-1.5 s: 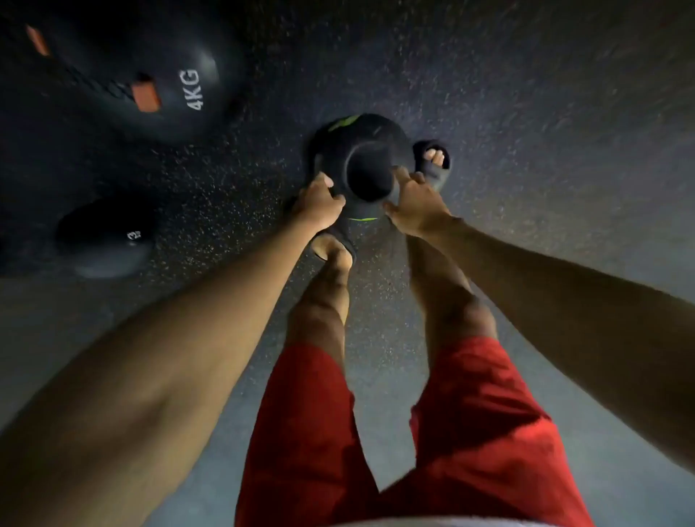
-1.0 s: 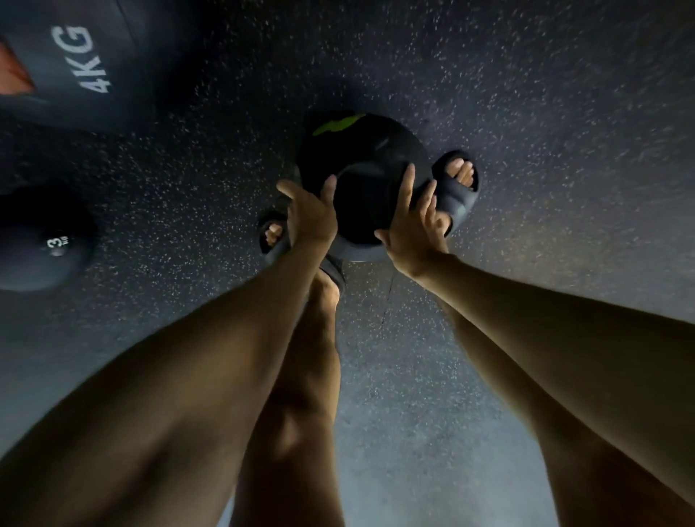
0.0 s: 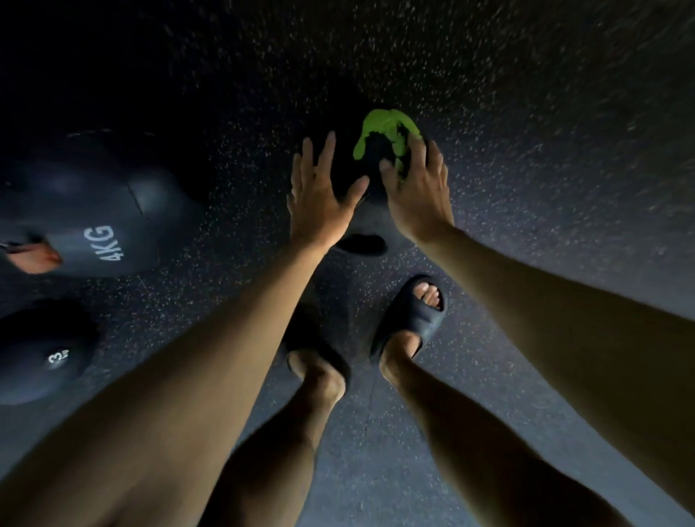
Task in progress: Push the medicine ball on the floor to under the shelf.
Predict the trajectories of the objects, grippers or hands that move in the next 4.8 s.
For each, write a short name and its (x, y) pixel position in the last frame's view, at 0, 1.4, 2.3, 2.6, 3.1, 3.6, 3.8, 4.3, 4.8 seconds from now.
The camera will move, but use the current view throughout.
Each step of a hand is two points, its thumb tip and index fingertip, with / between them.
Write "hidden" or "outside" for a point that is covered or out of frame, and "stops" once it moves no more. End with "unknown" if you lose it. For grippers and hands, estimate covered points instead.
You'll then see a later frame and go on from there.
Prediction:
black 5KG medicine ball with green handprints: (369, 179) outside outside outside outside outside outside outside outside
left hand: (371, 176)/(332, 137) outside outside outside outside outside outside outside outside
right hand: (385, 165)/(414, 138) outside outside outside outside outside outside outside outside

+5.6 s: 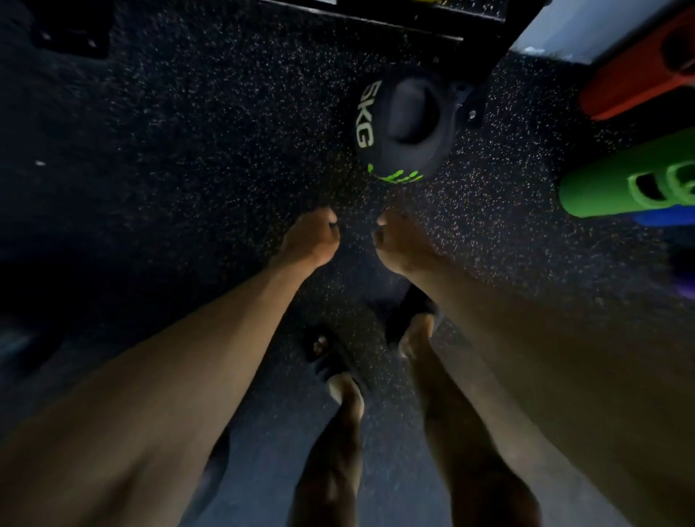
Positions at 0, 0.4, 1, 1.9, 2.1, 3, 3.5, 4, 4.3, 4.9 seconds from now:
black 4KG medicine ball with orange tabs: (139, 443) (139, 443) (139, 443) (139, 443) (150, 456) (175, 385) (177, 349) (188, 312) (208, 283) (204, 232)
left hand: (330, 229)/(330, 224) (204, 447)/(213, 425) outside outside outside/(60, 521) (141, 425)/(124, 375) (129, 372)/(122, 325) (159, 334)/(144, 280) (201, 265)/(189, 227) (189, 253)/(176, 211)
right hand: (376, 232)/(379, 226) (286, 457)/(297, 431) outside outside outside (140, 453)/(168, 423) (144, 382)/(185, 346) (183, 294)/(225, 277) (203, 294)/(241, 270) (208, 216)/(250, 193)

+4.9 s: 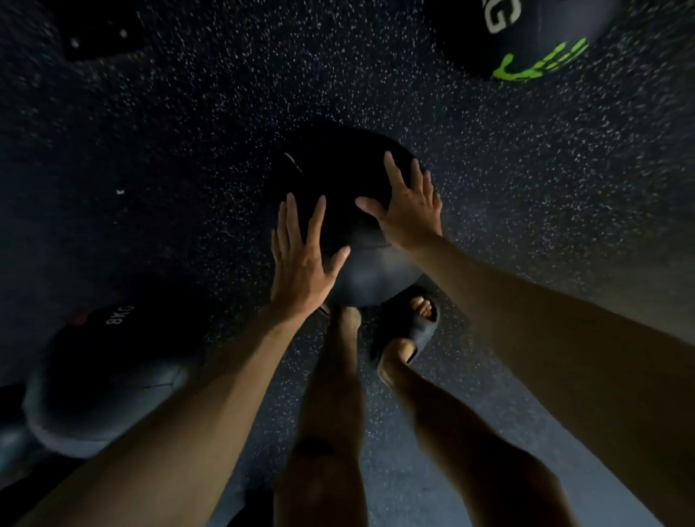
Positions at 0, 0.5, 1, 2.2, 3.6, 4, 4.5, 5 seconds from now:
black 4KG medicine ball with orange tabs: (353, 217) (354, 162) (363, 129) (378, 45) (396, 104) stops
left hand: (351, 247)/(320, 201) (339, 111)/(317, 82) (335, 145)/(291, 93) outside (216, 479)/(217, 459) outside outside outside
right hand: (359, 197)/(393, 154) (350, 187)/(395, 135) (382, 87)/(423, 44) outside (256, 408)/(269, 374) outside outside outside

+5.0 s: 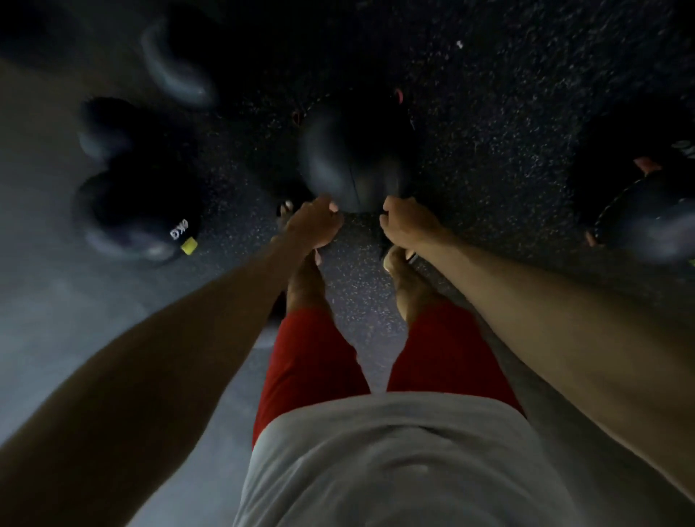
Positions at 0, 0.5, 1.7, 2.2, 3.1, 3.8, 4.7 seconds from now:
black 8KG medicine ball with red tabs: (356, 152) (356, 152) (430, 140) (461, 127) (502, 122) (536, 113) (601, 97)
left hand: (338, 217)/(331, 212) (303, 183)/(304, 168) (430, 126)/(441, 76) (479, 112)/(496, 64) (539, 91)/(566, 50) (591, 83)/(611, 40) (689, 55)/(694, 22)
right hand: (382, 212)/(388, 210) (342, 196)/(362, 183) (440, 145)/(472, 144) (483, 127)/(527, 130) (512, 105)/(559, 124) (608, 93)/(632, 115) outside

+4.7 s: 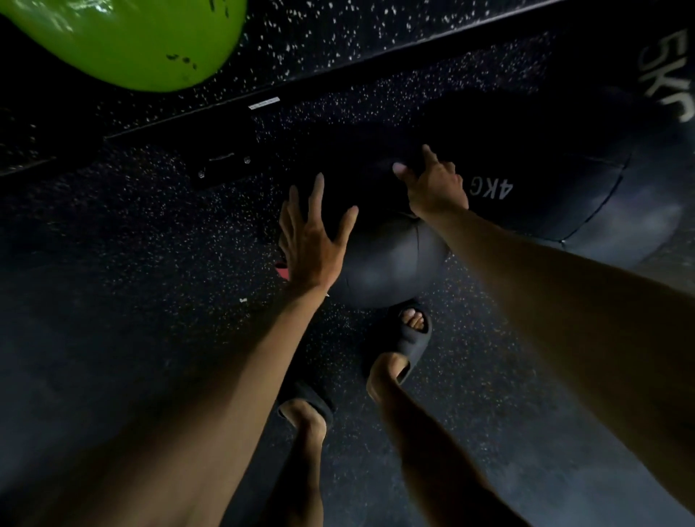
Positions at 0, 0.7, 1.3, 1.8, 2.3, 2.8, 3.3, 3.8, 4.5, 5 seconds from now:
black 8KG medicine ball with red tabs: (367, 215) (347, 223) stops
left hand: (353, 205)/(320, 176) (278, 406)/(274, 395) outside outside outside outside outside outside outside outside
right hand: (398, 161)/(428, 145) (355, 394)/(367, 377) outside outside outside outside outside outside outside outside

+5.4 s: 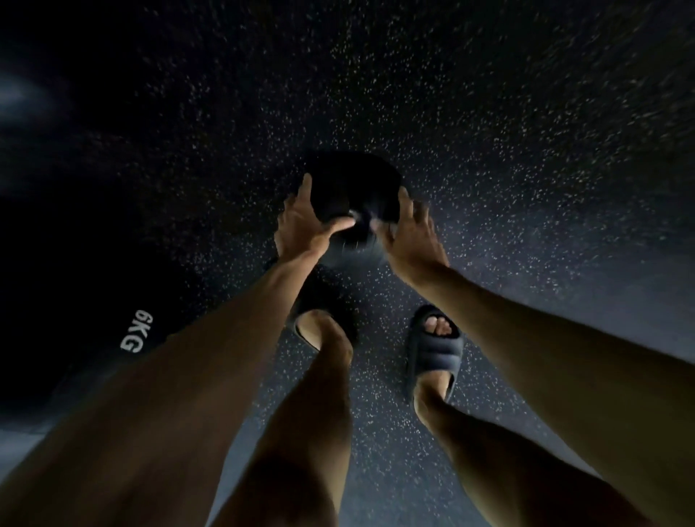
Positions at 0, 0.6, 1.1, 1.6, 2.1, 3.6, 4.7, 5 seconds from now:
small black 3KG medicine ball: (351, 210) (352, 135) (366, 58) outside outside outside outside outside
left hand: (353, 213)/(303, 172) (338, 157)/(297, 92) outside outside outside outside outside outside
right hand: (368, 226)/(402, 190) (358, 88)/(399, 72) (373, 44)/outside outside outside outside outside outside

